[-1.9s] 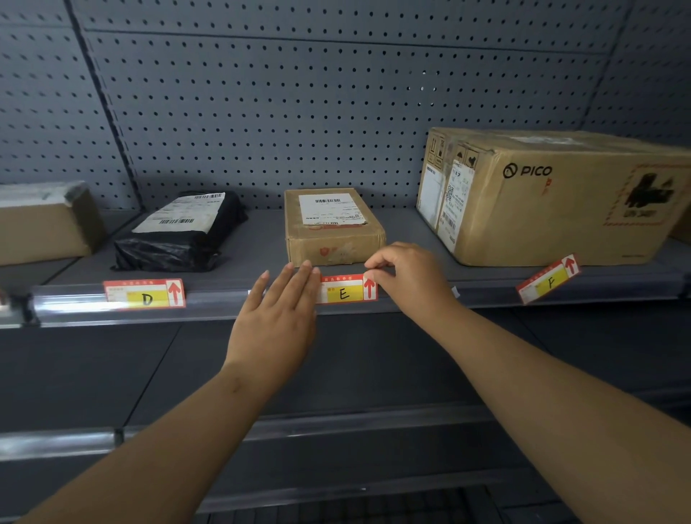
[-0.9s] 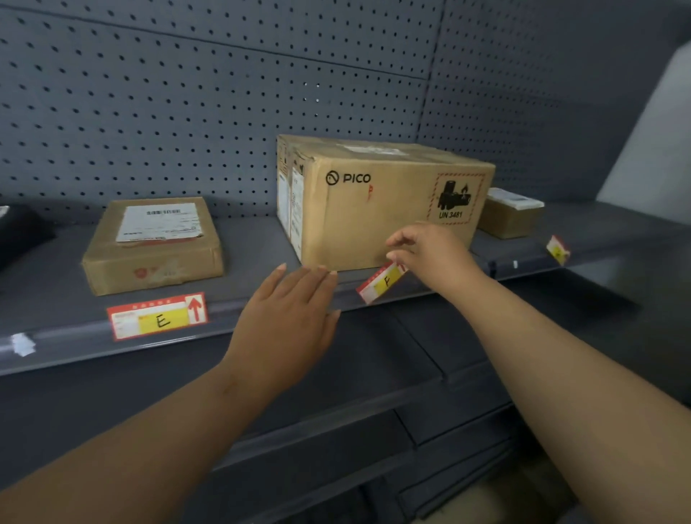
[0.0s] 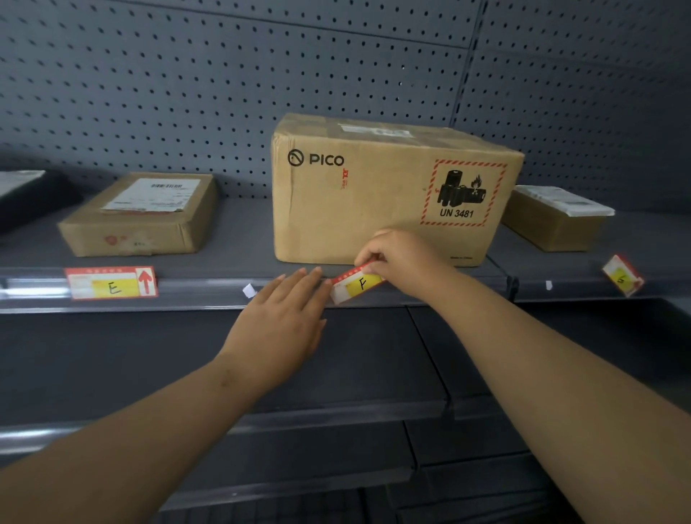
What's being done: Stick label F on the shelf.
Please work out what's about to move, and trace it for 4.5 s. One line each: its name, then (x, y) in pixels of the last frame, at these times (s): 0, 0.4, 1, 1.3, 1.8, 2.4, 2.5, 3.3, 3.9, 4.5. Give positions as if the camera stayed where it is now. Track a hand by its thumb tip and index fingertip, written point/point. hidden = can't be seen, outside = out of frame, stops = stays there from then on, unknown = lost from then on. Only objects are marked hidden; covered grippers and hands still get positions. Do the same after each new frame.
left hand: (312, 327)/(317, 286) (321, 334)/(326, 292) (309, 340)/(322, 289) (308, 341)/(320, 287) (308, 344)/(320, 289) (315, 339)/(321, 289) (319, 336)/(320, 289) (316, 349)/(325, 292) (372, 340)/(374, 287) (529, 306)/(517, 267)
right hand: (363, 264)/(354, 261) (374, 265)/(366, 263) (367, 264)/(360, 262) (362, 265)/(357, 264) (366, 267)/(364, 266) (366, 266)/(364, 264) (367, 266)/(365, 264) (373, 260)/(370, 254) (418, 251)/(418, 244) (612, 252)/(612, 241)

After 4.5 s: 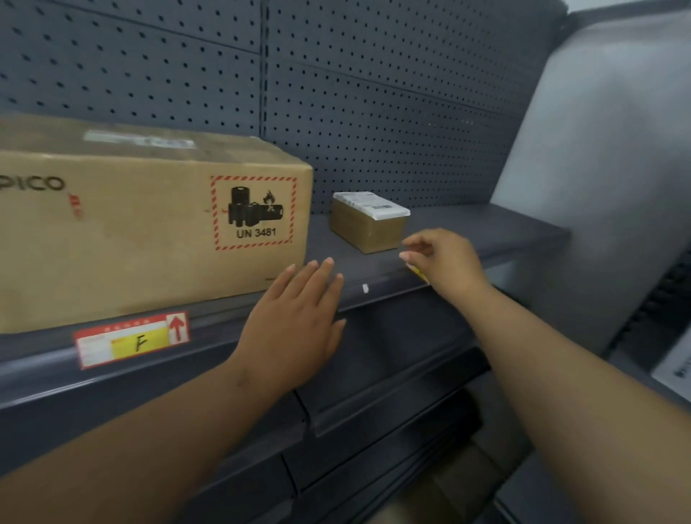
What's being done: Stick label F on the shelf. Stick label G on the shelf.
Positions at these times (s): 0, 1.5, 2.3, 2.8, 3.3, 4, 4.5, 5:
left hand: (338, 320)/(327, 280) (407, 282)/(419, 250) (404, 283)/(415, 252) (403, 284)/(415, 252) (398, 277)/(410, 243) stops
right hand: (402, 252)/(403, 241) (419, 262)/(410, 260) (426, 267)/(434, 262) (425, 267)/(430, 261) (425, 262)/(426, 261) (424, 262)/(426, 262) (424, 262)/(425, 261) (426, 264)/(423, 256)

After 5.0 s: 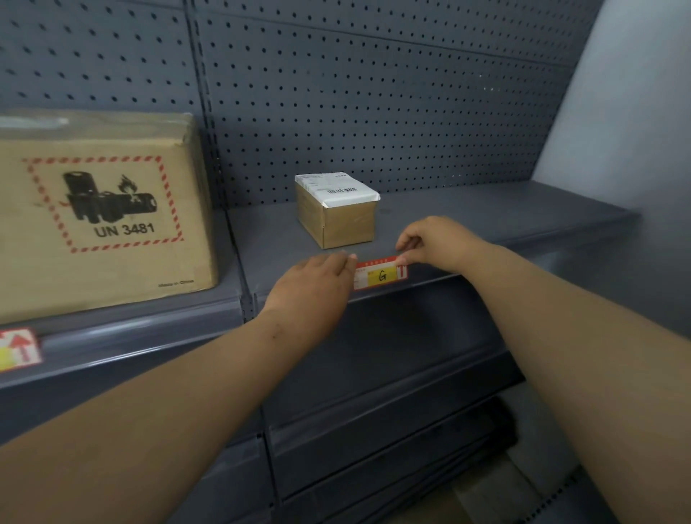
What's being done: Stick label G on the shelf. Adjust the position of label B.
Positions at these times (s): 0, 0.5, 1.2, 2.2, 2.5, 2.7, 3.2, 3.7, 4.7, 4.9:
red and yellow label G: (379, 272) (364, 280) hidden hidden hidden hidden hidden hidden hidden hidden
left hand: (340, 286)/(357, 237) (217, 280)/(204, 257) unknown
right hand: (394, 263)/(395, 253) (278, 254)/(284, 232) unknown

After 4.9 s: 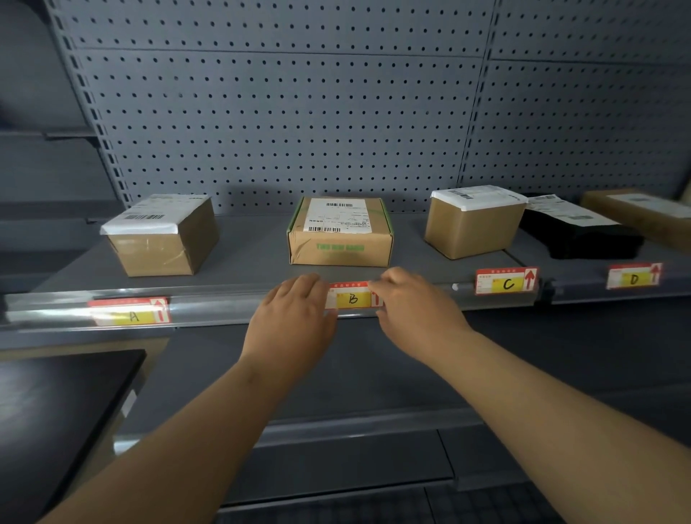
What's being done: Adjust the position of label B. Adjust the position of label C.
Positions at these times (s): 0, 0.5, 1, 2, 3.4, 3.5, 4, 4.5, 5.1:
red and yellow label B: (352, 295) (353, 295) (352, 296) (353, 300) (351, 300) (350, 300) (316, 301) stops
left hand: (333, 309)/(324, 286) (335, 304)/(326, 278) (336, 301)/(327, 283) (333, 299)/(327, 282) (325, 298)/(322, 286) (321, 299)/(319, 288) (405, 295)/(397, 278) (504, 283)/(502, 247) (487, 311)/(490, 280)
right hand: (388, 305)/(375, 292) (386, 302)/(376, 288) (385, 296)/(375, 287) (386, 295)/(372, 288) (389, 295)/(371, 280) (395, 294)/(379, 267) (483, 282)/(464, 260) (553, 277)/(532, 263) (546, 285)/(519, 269)

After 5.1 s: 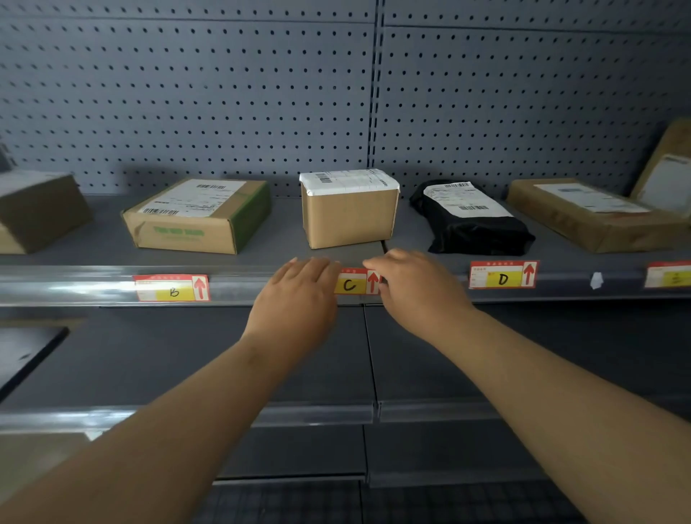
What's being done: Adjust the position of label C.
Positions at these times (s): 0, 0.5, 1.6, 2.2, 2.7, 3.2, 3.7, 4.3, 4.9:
left hand: (323, 306)/(329, 273) (319, 305)/(324, 276) (333, 291)/(328, 270) (332, 287)/(328, 271) (333, 288)/(331, 268) (332, 290)/(329, 270) (329, 291)/(325, 275) (321, 303)/(318, 285) (319, 299)/(317, 285)
right hand: (385, 282)/(364, 263) (389, 284)/(374, 281) (377, 284)/(361, 271) (375, 282)/(360, 273) (371, 284)/(357, 274) stops

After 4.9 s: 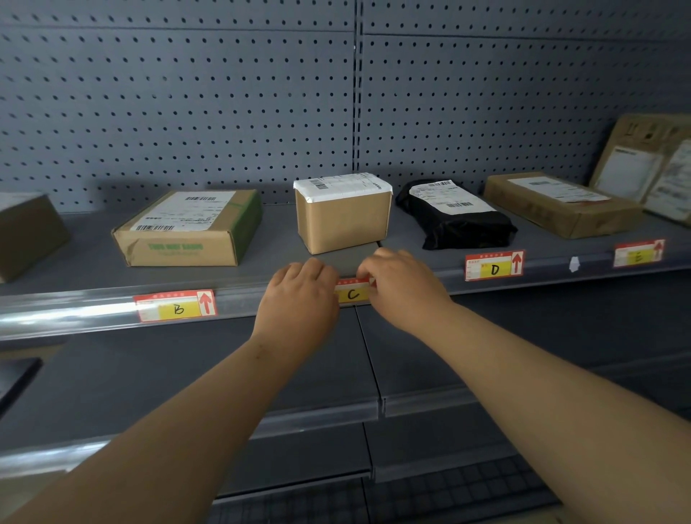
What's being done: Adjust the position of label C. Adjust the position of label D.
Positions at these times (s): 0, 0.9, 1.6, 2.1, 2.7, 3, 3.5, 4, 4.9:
red and yellow label D: (494, 266) (494, 266) (494, 266) (494, 266) (498, 270) (499, 271) (495, 274) (493, 278) (517, 276)
left hand: (327, 303)/(325, 289) (327, 283)/(329, 269) (440, 281)/(435, 261) (473, 285)/(470, 250) (471, 289)/(471, 268) (472, 288)/(472, 268) (471, 289)/(468, 269) (466, 296)/(466, 275) (508, 282)/(505, 256)
right hand: (375, 282)/(357, 276) (379, 272)/(367, 266) (499, 246)/(489, 231) (531, 257)/(519, 245) (532, 266)/(517, 261) (535, 268)/(519, 265) (536, 271)/(515, 265) (530, 272)/(507, 265) (566, 255)/(542, 234)

